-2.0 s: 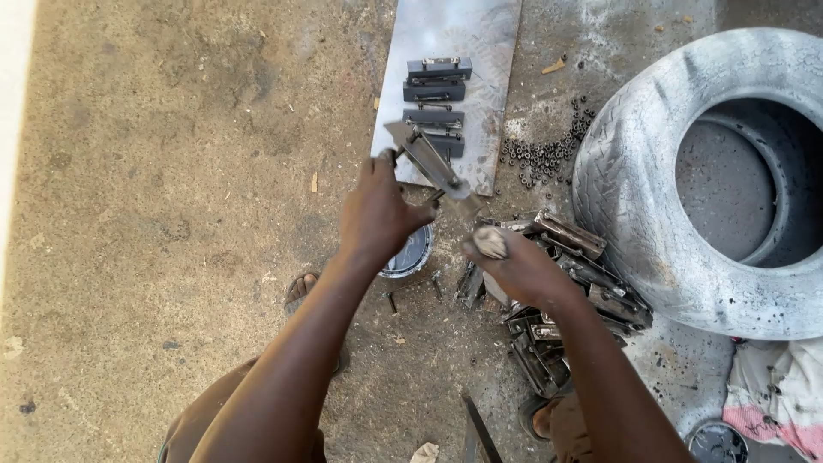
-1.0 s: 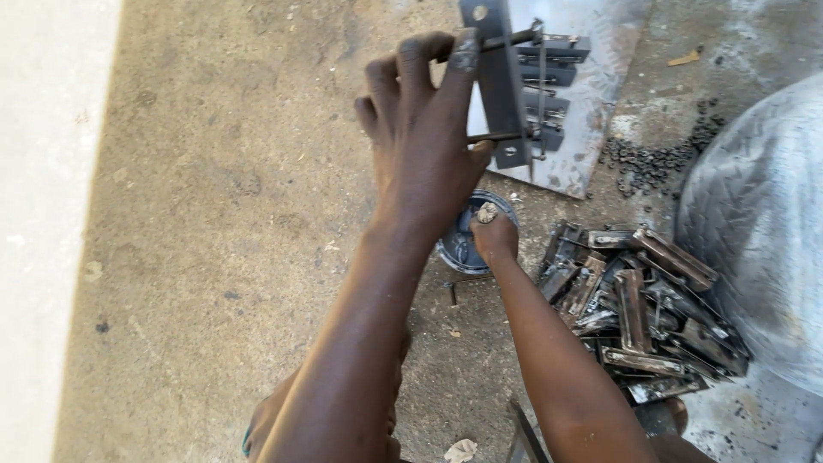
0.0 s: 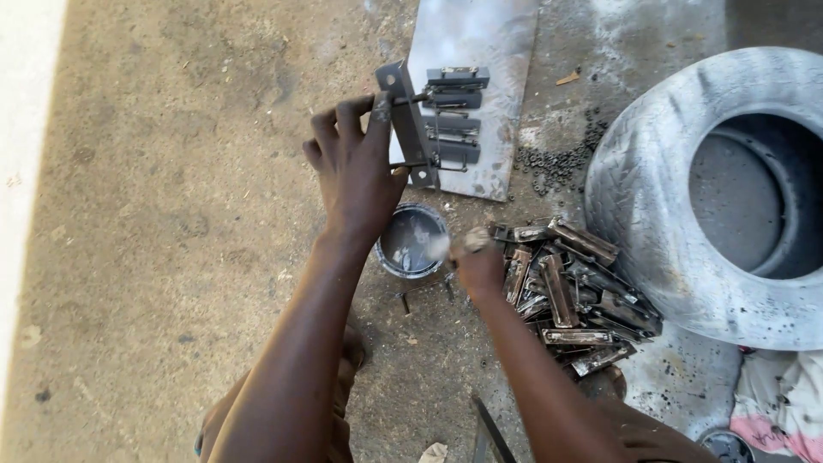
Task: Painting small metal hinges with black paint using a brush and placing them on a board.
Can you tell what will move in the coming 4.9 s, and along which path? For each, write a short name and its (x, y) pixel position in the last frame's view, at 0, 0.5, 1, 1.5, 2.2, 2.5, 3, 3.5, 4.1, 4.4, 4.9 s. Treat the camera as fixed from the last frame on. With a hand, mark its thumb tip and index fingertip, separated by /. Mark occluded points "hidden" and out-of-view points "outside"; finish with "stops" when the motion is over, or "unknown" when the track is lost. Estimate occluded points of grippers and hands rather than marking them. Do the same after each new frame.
paintbrush with rag-wrapped handle: (458, 244) (533, 211) (501, 202) (514, 205) (513, 195) (533, 191) (616, 161) (502, 205) (462, 226) (470, 218) (495, 208)
dark grey painted angle hinge: (409, 126) (412, 121) (403, 112) (398, 117) (408, 123) (406, 127) (420, 189) (417, 233) (403, 241) (406, 235) (408, 225)
left hand: (397, 172)/(385, 97) (401, 171)/(384, 95) (401, 169)/(375, 89) (399, 169)/(376, 90) (406, 171)/(388, 94) (403, 173)/(385, 96) (430, 185)/(402, 215) (417, 228)/(366, 232) (418, 227)/(368, 237) (416, 226)/(368, 234) (413, 218)/(366, 226)
right hand: (455, 245)/(459, 251) (558, 213)/(543, 221) (525, 198)/(513, 205) (533, 197)/(521, 202) (538, 191)/(524, 199) (553, 190)/(544, 199) (634, 159)/(620, 166) (503, 208)/(505, 197) (457, 234)/(456, 223) (468, 228)/(465, 219) (494, 218)/(489, 206)

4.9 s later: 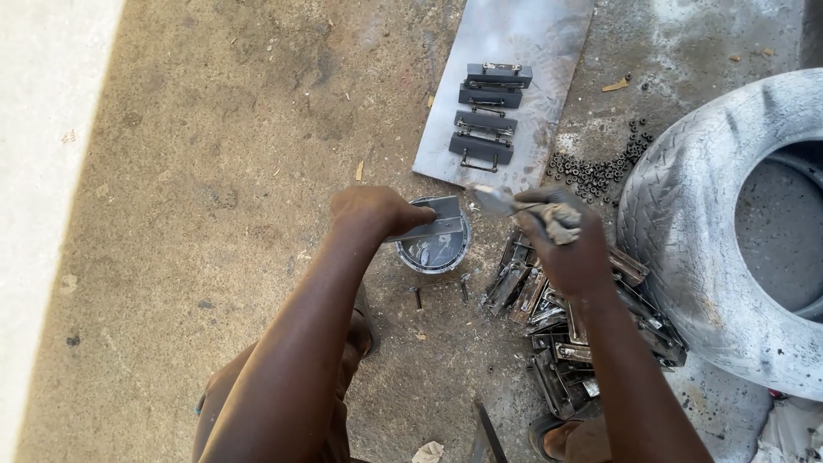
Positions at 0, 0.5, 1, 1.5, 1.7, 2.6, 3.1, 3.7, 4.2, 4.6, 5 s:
paintbrush with rag-wrapped handle: (521, 210) (504, 219) (478, 229) (499, 213) (483, 220) (573, 191) (530, 200) (536, 203) (548, 196) (555, 194) (586, 193)
dark grey painted angle hinge: (430, 217) (440, 219) (435, 210) (427, 211) (438, 210) (454, 195) (450, 198) (453, 196) (461, 214) (458, 207) (459, 180)
left hand: (435, 211)/(388, 214) (447, 219)/(399, 222) (434, 203)/(397, 221) (438, 199)/(410, 227) (442, 200)/(410, 224) (454, 200)/(412, 215) (449, 199)/(406, 214) (462, 203)/(407, 211) (485, 225)/(422, 213) (483, 212)/(416, 202) (462, 180)/(414, 206)
right hand: (518, 220)/(515, 207) (511, 209)/(515, 215) (469, 227)/(485, 233) (496, 216)/(510, 216) (473, 228)/(487, 222) (577, 183)/(576, 193) (521, 194)/(526, 200) (534, 200)/(529, 216) (549, 192)/(547, 205) (555, 193)/(567, 199) (598, 182)/(596, 190)

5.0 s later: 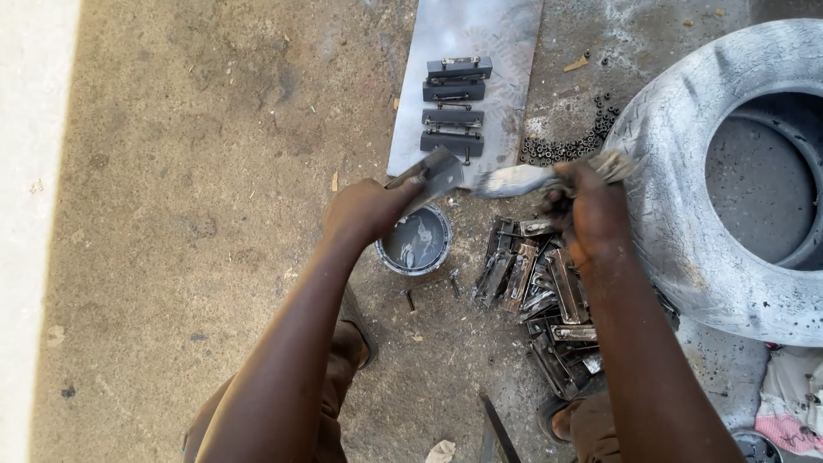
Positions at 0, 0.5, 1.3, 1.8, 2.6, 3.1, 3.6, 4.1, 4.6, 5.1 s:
paintbrush with rag-wrapped handle: (550, 176) (449, 274) (425, 300) (587, 233) (534, 234) (527, 231) (523, 231) (515, 219) (508, 217) (514, 216)
dark grey painted angle hinge: (424, 180) (406, 145) (430, 138) (444, 159) (451, 175) (454, 177) (460, 181) (465, 182) (478, 189) (480, 194)
two bolts joined by a thin rod: (433, 292) (433, 292) (417, 296) (548, 201) (502, 188) (500, 198) (500, 197) (484, 189) stops
left hand: (426, 180)/(385, 211) (396, 140)/(413, 193) (418, 148)/(442, 200) (426, 149)/(450, 209) (434, 159)/(442, 209) (438, 162)/(441, 210) (447, 170)/(446, 214) (457, 172)/(453, 219) (458, 189)/(458, 230) (463, 180)/(484, 240)
right hand: (560, 164)/(560, 172) (453, 286)/(456, 278) (437, 302)/(434, 301) (542, 230)/(557, 221) (497, 213)/(493, 211) (489, 217)/(487, 216) (490, 217)/(488, 215) (491, 214)/(499, 201) (486, 236)/(496, 193) (480, 234)/(498, 187)

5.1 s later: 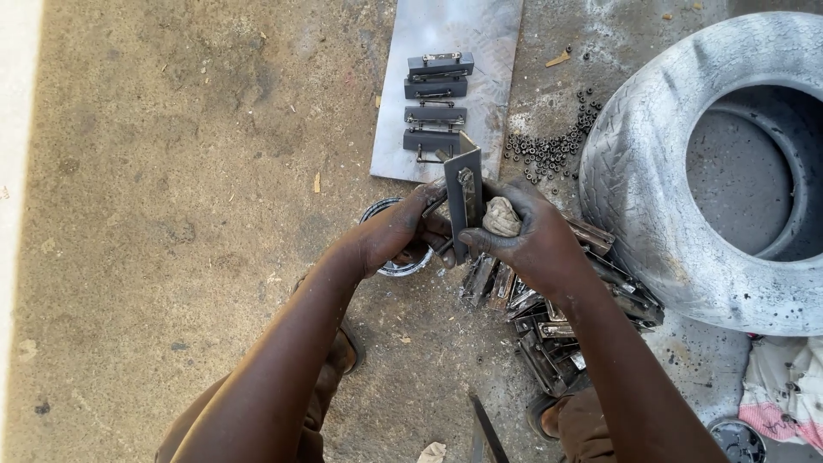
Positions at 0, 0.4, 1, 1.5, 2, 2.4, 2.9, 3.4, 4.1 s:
paintbrush with rag-wrapped handle: (502, 219) (513, 210) (501, 111) outside (509, 41) (508, 51) (527, 99) (573, 225) (599, 243)
dark grey painted angle hinge: (464, 199) (469, 211) (454, 106) (438, 38) stops
bare metal angle hinge: (528, 219) (528, 219) (528, 219) (528, 219) (528, 219) (528, 219) (528, 219) (524, 235) (545, 256)
two bolts joined by a thin rod: (469, 199) (470, 209) (424, 72) (404, 12) (404, 12) (404, 12) hidden hidden hidden
left hand: (448, 182)/(472, 243) (430, 197)/(445, 236) (359, 173)/(358, 178) (356, 167)/(358, 180) (358, 167)/(361, 182) (359, 167)/(363, 181) (367, 156)/(369, 166) (398, 154)/(404, 159) (510, 251)/(498, 236)
right hand: (467, 238)/(485, 189) (481, 245)/(493, 208) (473, 127)/(478, 97) (489, 6)/outside (525, 15)/(524, 29) (522, 28)/(531, 40) (526, 75)/(520, 85) (528, 236)/(527, 234) (547, 224)/(594, 220)

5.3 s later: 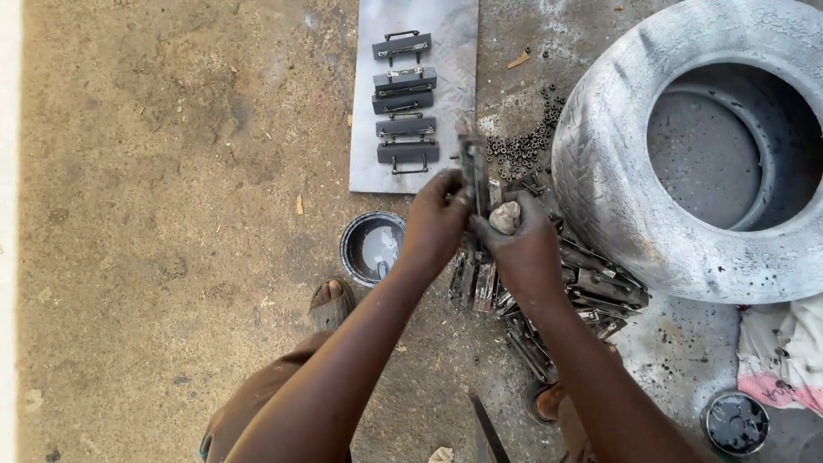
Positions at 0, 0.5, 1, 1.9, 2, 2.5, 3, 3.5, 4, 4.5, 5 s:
paintbrush with rag-wrapped handle: (505, 220) (479, 246) (506, 256) (528, 252) (530, 251) (513, 257) (511, 255) (485, 257) (446, 281) (449, 281) (410, 253)
bare metal angle hinge: (475, 186) (400, 181) (442, 210) (493, 193) (495, 192) (482, 202) (472, 194) (410, 135) (405, 128) (409, 148) (357, 147)
two bolts joined by a thin rod: (485, 193) (467, 243) (422, 305) stops
two bolts joined by a thin rod: (460, 180) hidden hidden hidden hidden hidden (436, 272) stops
left hand: (477, 193)/(474, 176) (401, 175)/(401, 165) (449, 196)/(453, 190) (457, 199)/(466, 202) (461, 196)/(471, 199) (469, 202)/(468, 231) (451, 193)/(456, 211) (401, 166)/(409, 172) (416, 157)/(428, 169) (409, 168)/(419, 158) (372, 174)/(380, 164)
right hand: (467, 225)/(491, 211) (453, 256)/(460, 242) (472, 222)/(483, 211) (537, 180)/(533, 198) (541, 179)/(534, 196) (521, 195)/(520, 204) (512, 193)/(507, 201) (497, 200)/(479, 232) (435, 265)/(464, 250) (432, 272)/(453, 251) (410, 259)/(404, 249)

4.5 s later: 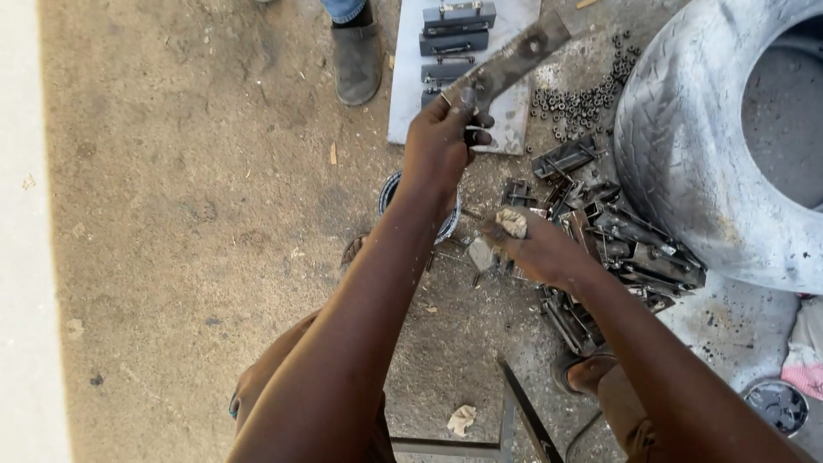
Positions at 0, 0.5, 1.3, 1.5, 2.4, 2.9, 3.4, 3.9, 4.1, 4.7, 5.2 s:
paintbrush with rag-wrapped handle: (498, 238) (450, 206) (448, 194) (450, 197) (465, 202) (570, 148) (582, 108) (634, 85) (708, 71) (600, 85) (736, 84)
bare metal angle hinge: (505, 67) (455, 59) (456, 49) (460, 55) (447, 59) (448, 76) (502, 115) (493, 94) (507, 92) (499, 97) (516, 91)
left hand: (469, 106)/(480, 95) (426, 111)/(436, 99) (417, 71)/(439, 84) (418, 91)/(437, 86) (398, 83)/(410, 85) (396, 94)/(414, 99) (464, 106)/(476, 119) (448, 104)/(464, 105) (447, 102)/(460, 106) (460, 96)/(477, 107) (480, 111)/(486, 110)
right hand: (483, 227)/(501, 207) (450, 213)/(444, 201) (439, 199)/(455, 174) (430, 198)/(466, 184) (482, 188)/(491, 196) (593, 133)/(579, 136) (596, 94)/(602, 91) (640, 75)/(646, 73) (708, 57)/(718, 59) (617, 70)/(636, 64) (742, 68)/(777, 65)

